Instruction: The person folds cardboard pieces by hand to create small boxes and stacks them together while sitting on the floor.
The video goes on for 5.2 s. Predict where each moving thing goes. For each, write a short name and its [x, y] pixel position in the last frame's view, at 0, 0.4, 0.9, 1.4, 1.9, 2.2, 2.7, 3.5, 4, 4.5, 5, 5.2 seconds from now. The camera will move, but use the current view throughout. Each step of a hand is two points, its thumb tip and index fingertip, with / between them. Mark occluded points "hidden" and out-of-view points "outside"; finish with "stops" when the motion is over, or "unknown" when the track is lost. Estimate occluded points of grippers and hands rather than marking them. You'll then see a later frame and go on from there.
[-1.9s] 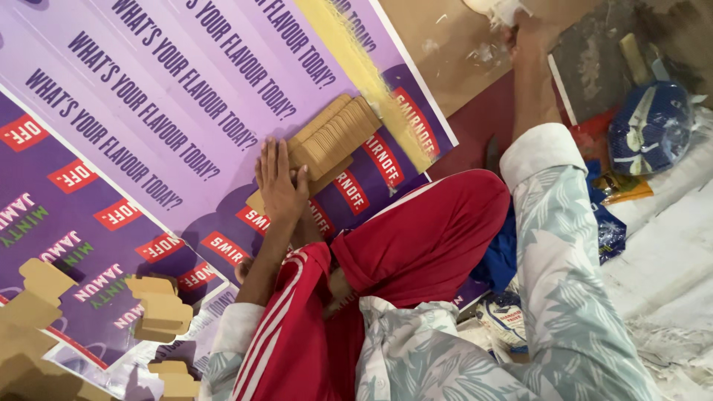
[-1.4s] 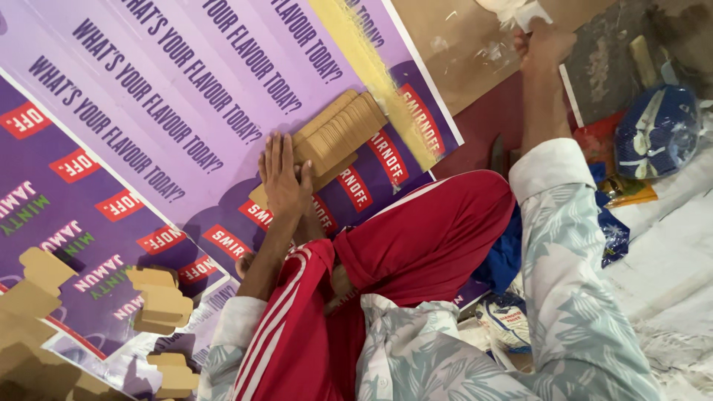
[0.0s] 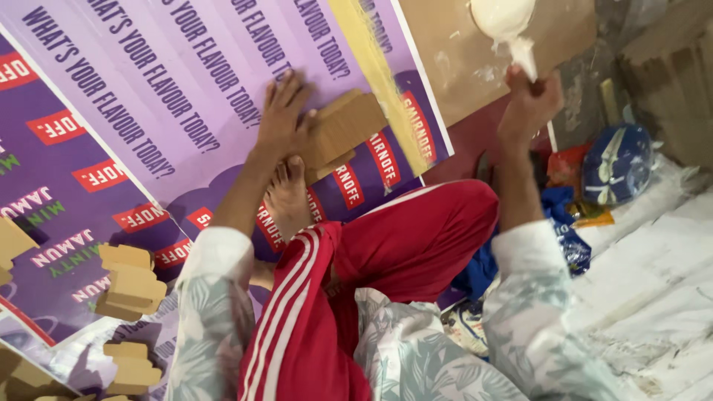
small white glue spreader card: [524, 58] [370, 119] [336, 136] [320, 143] [332, 139] [368, 122] [402, 99] [333, 134] [335, 136] [408, 94] [360, 135] [321, 148]
left hand: [312, 113]/[310, 87] [333, 114]/[345, 97] [334, 110]/[348, 96] [340, 111]/[352, 96] [339, 112]/[352, 96] [340, 114]/[350, 98] [340, 114]/[349, 98] [336, 112]/[350, 96] [334, 113]/[346, 98] stops
right hand: [517, 67]/[524, 74] [380, 125]/[381, 122] [340, 134]/[348, 133] [323, 146]/[330, 143] [334, 138]/[345, 138] [369, 121]/[382, 123] [407, 95]/[414, 99] [331, 136]/[341, 135] [338, 136]/[353, 139] [414, 101]/[416, 115] [360, 141]/[366, 146] [327, 148]/[338, 152]

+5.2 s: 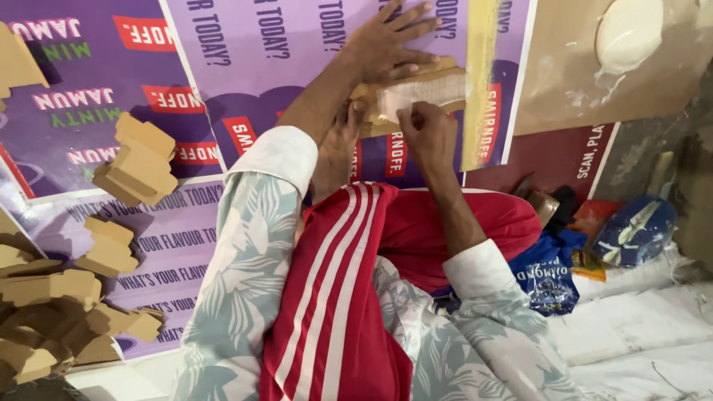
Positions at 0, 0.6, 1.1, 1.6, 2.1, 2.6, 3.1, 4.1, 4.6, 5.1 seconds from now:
small white glue spreader card: [397, 105] [399, 104] [443, 101] [489, 96] [471, 100] [425, 104] [444, 98] [394, 104] [431, 98] [591, 97]
right hand: [404, 108]/[412, 116] [402, 111]/[412, 119] [447, 104]/[459, 116] [493, 97]/[493, 107] [469, 105]/[475, 107] [435, 105]/[446, 107] [449, 101]/[461, 103] [402, 107]/[409, 108] [438, 101]/[444, 108] [589, 112]/[593, 110]

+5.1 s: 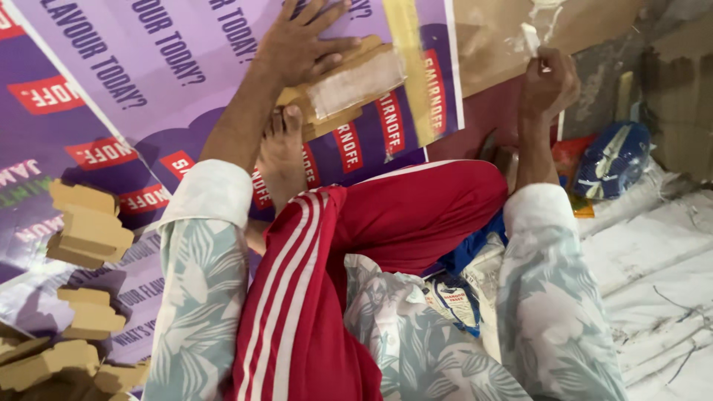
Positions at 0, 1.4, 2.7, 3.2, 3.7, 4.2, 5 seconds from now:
small white glue spreader card: [531, 40] [497, 82] stops
right hand: [533, 57]/[536, 54] [404, 107]/[379, 58] [381, 106]/[346, 68] [383, 104]/[351, 66] [405, 96]/[386, 45] [346, 123]/[304, 95] [354, 128]/[323, 90]

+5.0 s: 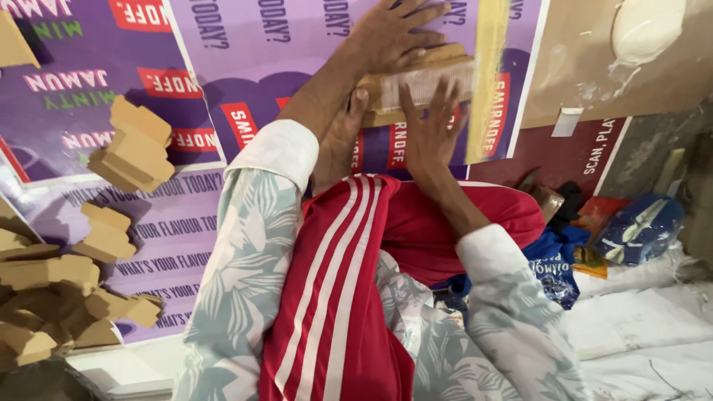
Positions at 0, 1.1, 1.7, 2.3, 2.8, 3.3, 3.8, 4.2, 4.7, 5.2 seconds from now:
right hand: [419, 127]/[404, 83] [468, 111]/[452, 65] [460, 133]/[450, 87] [517, 120]/[525, 71] [582, 104]/[625, 81] [620, 102]/[622, 80] [445, 152]/[442, 99] [452, 138]/[443, 93] stops

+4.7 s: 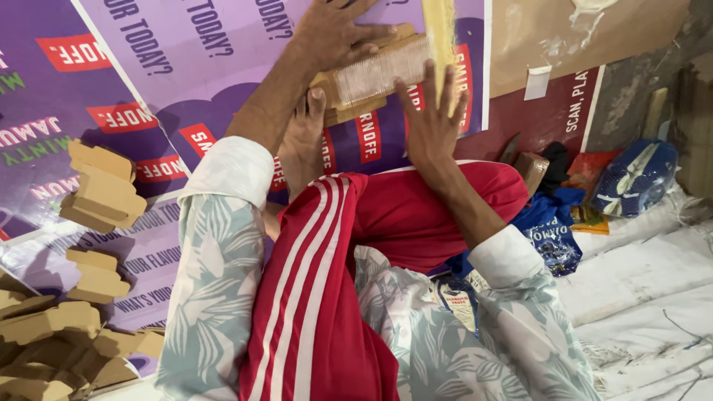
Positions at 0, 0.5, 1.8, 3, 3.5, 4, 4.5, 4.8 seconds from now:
right hand: [426, 120]/[397, 78] [427, 119]/[401, 77] [403, 118]/[378, 78] [429, 90]/[405, 46] [450, 89]/[456, 33] [474, 84]/[452, 47] [450, 99]/[451, 74] [453, 115]/[462, 66]

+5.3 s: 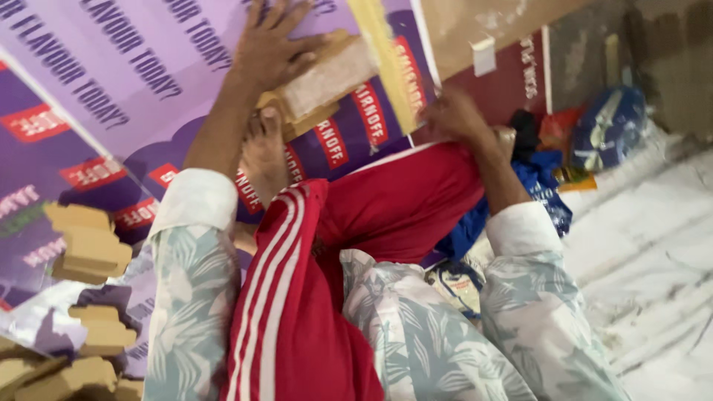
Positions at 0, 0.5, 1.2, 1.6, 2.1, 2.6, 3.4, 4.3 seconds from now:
fanned stack of brown cardboard box blanks: [321, 81] [318, 72] [321, 74] [318, 74] [321, 74] [320, 74] [297, 35] [269, 21]
black cloth: [525, 129] [525, 129] [526, 122] [521, 107] [537, 97] [530, 103] stops
left hand: [314, 57]/[323, 41] [306, 47]/[315, 33] [312, 50]/[322, 33] [310, 51]/[319, 33] [313, 52]/[322, 33] [313, 52]/[322, 33] outside [116, 15]/outside
right hand: [431, 104]/[431, 80] [508, 151]/[539, 131] [516, 136]/[548, 121] [524, 121]/[531, 125] [537, 116]/[566, 96] [368, 88]/[368, 67] [334, 16]/outside [286, 72]/[252, 26]

